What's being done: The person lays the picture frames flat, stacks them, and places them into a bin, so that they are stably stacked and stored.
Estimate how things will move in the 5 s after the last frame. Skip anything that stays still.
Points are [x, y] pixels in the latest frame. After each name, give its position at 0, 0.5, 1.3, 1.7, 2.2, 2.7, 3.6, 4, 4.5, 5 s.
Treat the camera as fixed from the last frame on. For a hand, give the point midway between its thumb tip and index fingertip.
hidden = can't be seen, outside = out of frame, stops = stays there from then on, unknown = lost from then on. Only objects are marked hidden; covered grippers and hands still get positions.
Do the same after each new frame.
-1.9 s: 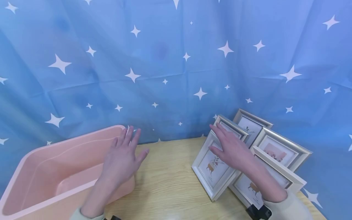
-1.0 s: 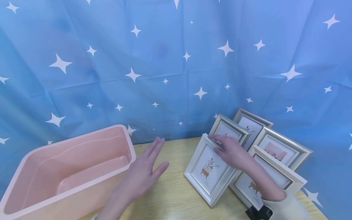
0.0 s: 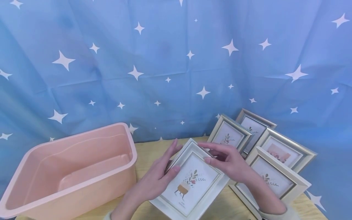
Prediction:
white picture frame with deer print: [189, 183] [188, 184] [184, 187] [180, 193] [179, 196] stops
left hand: [183, 154] [184, 161] [169, 173] [167, 175] stops
right hand: [206, 152] [208, 154] [209, 163] [207, 174] [207, 181] [206, 182] [206, 183] [222, 166] [260, 149] [269, 156]

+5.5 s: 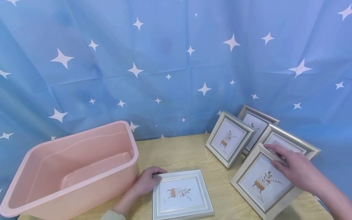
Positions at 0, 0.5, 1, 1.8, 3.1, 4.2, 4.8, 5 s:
cream wooden picture frame with deer print: [265, 182] [264, 182] [245, 172] [209, 165] [191, 175] [195, 170] [183, 181] [181, 185]
left hand: [168, 176] [168, 175] [170, 170] [184, 149] [193, 153] [178, 154] [169, 160] [167, 164]
right hand: [271, 154] [274, 154] [265, 149] [233, 144] [214, 150] [223, 148] [211, 165] [209, 170]

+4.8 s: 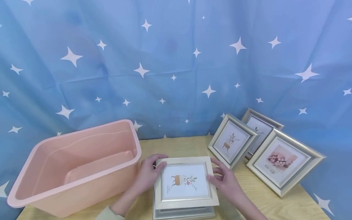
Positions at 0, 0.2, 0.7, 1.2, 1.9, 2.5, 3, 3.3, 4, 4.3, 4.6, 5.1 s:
cream wooden picture frame with deer print: [185, 182] [183, 186] [182, 190] stops
left hand: [171, 160] [170, 163] [169, 169] stops
right hand: [213, 167] [210, 172] [209, 180] [208, 184] [209, 183] [231, 145] [250, 120] [248, 119] [242, 120] [243, 122] stops

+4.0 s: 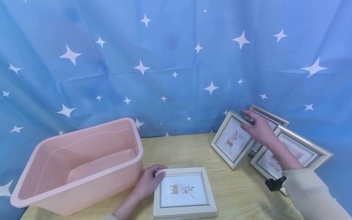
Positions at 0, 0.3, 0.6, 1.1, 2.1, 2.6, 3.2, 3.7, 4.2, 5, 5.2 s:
champagne silver picture frame with deer print: [233, 139] [233, 139] [233, 139] [233, 139] [220, 138] [213, 146] [198, 164] [194, 167] [196, 166] [192, 170] [190, 175]
left hand: [170, 170] [170, 171] [170, 171] [170, 170] [176, 162] [180, 141] [192, 136] [191, 141] [189, 145] [177, 154] [177, 155]
right hand: [246, 118] [247, 120] [246, 120] [248, 120] [243, 118] [236, 125] [220, 138] [216, 141] [218, 141] [220, 156] [219, 164]

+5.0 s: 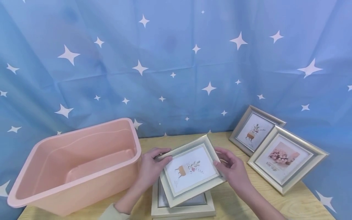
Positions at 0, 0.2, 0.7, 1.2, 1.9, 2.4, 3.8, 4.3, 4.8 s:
champagne silver picture frame with deer print: [190, 169] [188, 175] [182, 183] [182, 186] stops
champagne picture frame with pink flower print: [283, 158] [283, 158] [283, 158] [283, 158] [283, 158] [283, 158] [282, 158] [282, 162] [271, 161]
left hand: [175, 154] [175, 155] [172, 161] stops
right hand: [218, 155] [216, 164] [212, 182] [212, 185] [213, 185] [219, 180] [288, 131] [290, 136] [288, 136]

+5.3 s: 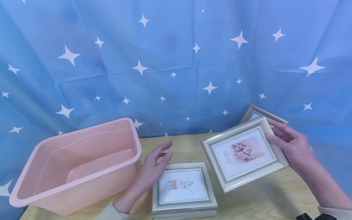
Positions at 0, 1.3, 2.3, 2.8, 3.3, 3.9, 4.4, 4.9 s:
champagne picture frame with pink flower print: [244, 153] [199, 168] [202, 165] [198, 169] [188, 177] [183, 180] stops
left hand: [177, 146] [202, 141] [192, 149] [184, 149] [177, 156] [172, 161] stops
right hand: [272, 128] [218, 135] [227, 136] [225, 145] [216, 161] [211, 168] [210, 169] [218, 159]

